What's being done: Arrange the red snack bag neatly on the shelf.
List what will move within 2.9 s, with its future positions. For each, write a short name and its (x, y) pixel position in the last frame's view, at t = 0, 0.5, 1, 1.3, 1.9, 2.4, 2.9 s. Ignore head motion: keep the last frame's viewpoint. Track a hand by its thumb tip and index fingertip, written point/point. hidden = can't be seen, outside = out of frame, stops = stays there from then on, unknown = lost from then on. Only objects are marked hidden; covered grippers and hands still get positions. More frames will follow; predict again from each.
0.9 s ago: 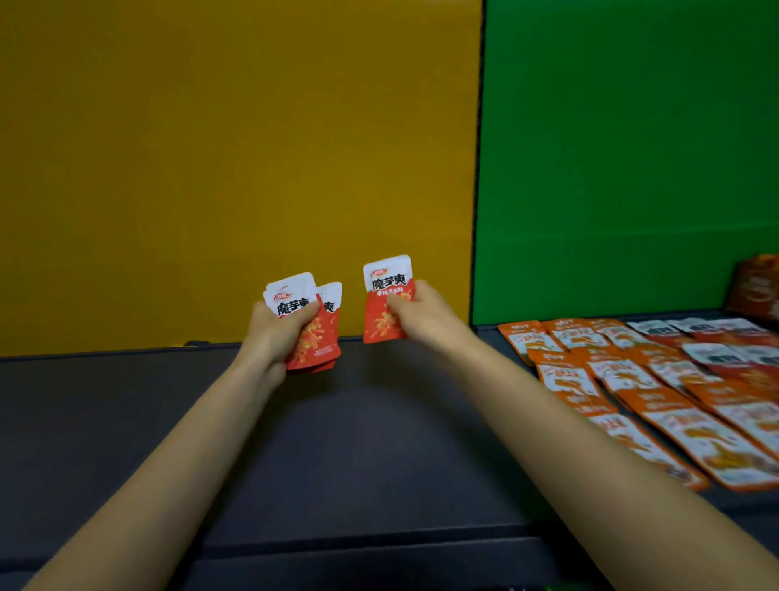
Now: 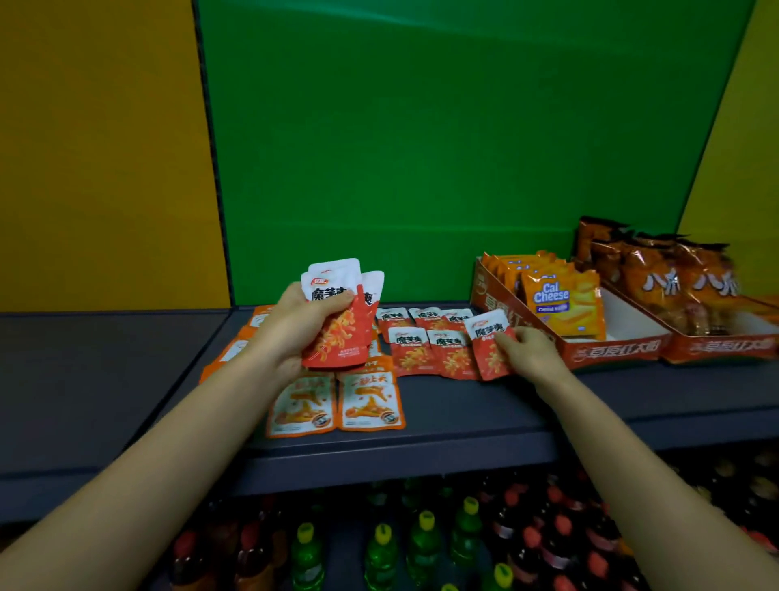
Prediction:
red and white snack bag: (489, 345) (486, 355) (518, 355) stops
stack of red and white snack bags: (340, 314) (375, 331) (398, 350) (359, 345) (370, 357) (434, 363) (469, 380)
red and white snack bag: hidden hidden (433, 336) (452, 347) (430, 390) (432, 412) (432, 412)
red and white snack bag: hidden hidden hidden hidden hidden (490, 346) (514, 382)
left hand: (356, 291)/(353, 288) (393, 309)/(394, 307) (417, 328)/(421, 327) (378, 324)/(380, 330) (384, 334)/(381, 328) (446, 336)/(439, 333) (464, 350)/(443, 364)
right hand: (495, 331)/(493, 342) (495, 342)/(512, 335) (428, 319)/(433, 354) (461, 315)/(461, 344) (444, 347)/(463, 374) (506, 323)/(511, 353) (531, 359)/(540, 386)

